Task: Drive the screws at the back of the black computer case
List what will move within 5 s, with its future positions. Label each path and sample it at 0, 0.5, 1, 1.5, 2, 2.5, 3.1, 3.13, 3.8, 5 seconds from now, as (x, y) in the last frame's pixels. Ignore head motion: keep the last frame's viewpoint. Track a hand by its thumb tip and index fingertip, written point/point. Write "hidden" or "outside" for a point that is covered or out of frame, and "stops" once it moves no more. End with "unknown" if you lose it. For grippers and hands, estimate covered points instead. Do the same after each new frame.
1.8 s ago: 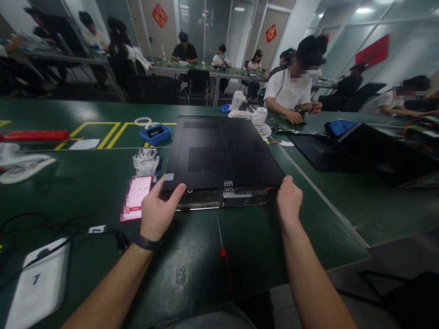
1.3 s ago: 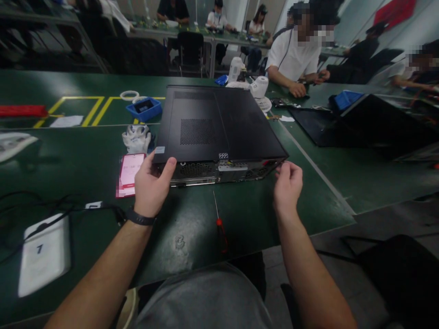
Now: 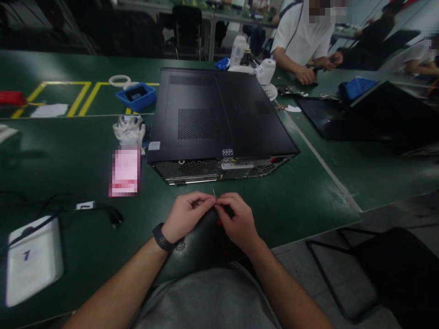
red and black screwdriver: (219, 224) (219, 224) (219, 224) (219, 224) (219, 224) (219, 224) (219, 224) (218, 217) (236, 225) (265, 207)
small metal screw: (215, 200) (221, 181) (218, 160) (219, 160) (218, 161) (219, 160) (219, 160) (219, 160) hidden (221, 163)
left hand: (217, 200)/(217, 201) (217, 196)/(214, 199) (214, 195)/(211, 198) (215, 196)/(212, 199) (216, 197)/(212, 199) (215, 196)/(212, 199) (209, 194)/(209, 194) (209, 194)/(208, 193) (219, 163)/(220, 154) (215, 162)/(219, 155)
right hand: (218, 205)/(215, 205) (225, 186)/(220, 183) (222, 165)/(215, 162) (220, 163)/(221, 161) (218, 161)/(221, 168) (218, 160)/(222, 167) (217, 211)/(220, 203) (216, 219)/(219, 206) (244, 231)/(244, 226) (270, 220)/(287, 216)

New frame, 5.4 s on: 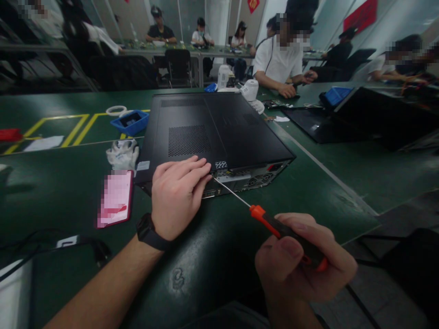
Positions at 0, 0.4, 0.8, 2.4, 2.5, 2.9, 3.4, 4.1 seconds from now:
red and black screwdriver: (265, 219) (263, 219) (250, 230) hidden (236, 226) (233, 225) stops
small metal screw: (213, 175) (212, 174) (212, 173) hidden (209, 166) stops
left hand: (208, 176)/(212, 168) (208, 175)/(212, 168) (207, 175)/(212, 168) (205, 169)/(208, 156) (206, 169)/(208, 156) (206, 170)/(208, 156) (206, 170)/(208, 155) (219, 176)/(208, 155)
right hand: (278, 233)/(293, 226) (273, 235)/(288, 226) (258, 254)/(262, 251) unknown

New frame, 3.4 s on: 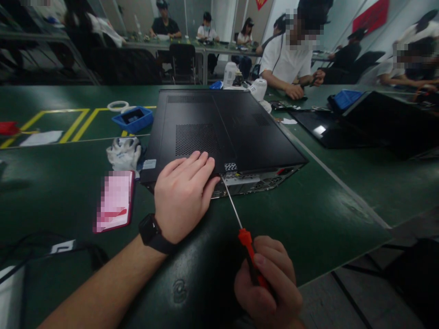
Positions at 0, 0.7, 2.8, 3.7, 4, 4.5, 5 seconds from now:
red and black screwdriver: (247, 244) (246, 245) (241, 243) (238, 242) stops
left hand: (215, 178)/(216, 161) (228, 185)/(216, 161) (253, 249)/(261, 265) (245, 271)/(259, 263) (242, 270)/(254, 265) (241, 270)/(249, 265) (242, 273)/(252, 264)
right hand: (261, 284)/(253, 259) (267, 288)/(262, 262) (280, 214)/(279, 197) (238, 133)/(248, 135) (239, 133)/(249, 130) (228, 141)/(229, 146) (230, 141)/(230, 147)

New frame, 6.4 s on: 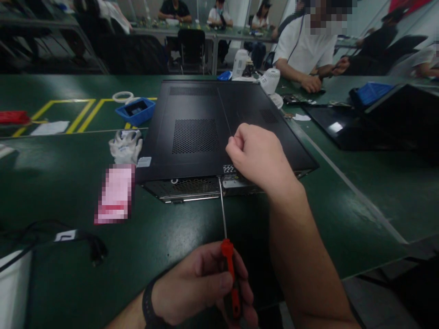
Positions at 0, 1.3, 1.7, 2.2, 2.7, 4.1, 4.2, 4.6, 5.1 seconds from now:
red and black screwdriver: (228, 251) (228, 251) (227, 251) (238, 253) (233, 252) stops
left hand: (230, 280)/(243, 274) (230, 282)/(243, 270) (231, 294)/(237, 271) (246, 300)/(257, 278) (233, 283)/(255, 278) (240, 285)/(250, 267) (239, 281)/(255, 269) (237, 294)/(245, 273) (238, 301)/(252, 278)

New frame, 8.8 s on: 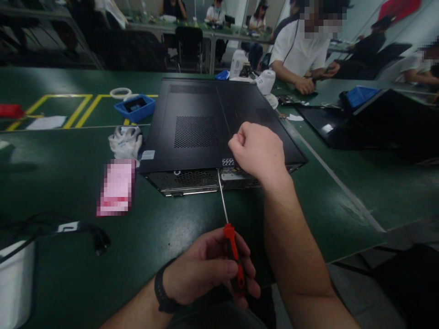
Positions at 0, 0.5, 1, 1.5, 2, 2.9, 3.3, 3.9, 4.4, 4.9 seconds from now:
left hand: (235, 268)/(246, 251) (235, 262)/(243, 253) (235, 270)/(240, 255) (237, 276)/(240, 255) (238, 279)/(242, 257) (238, 266)/(250, 254) (236, 259)/(247, 252) (240, 269)/(249, 250) (236, 274)/(238, 253) (239, 271)/(241, 255)

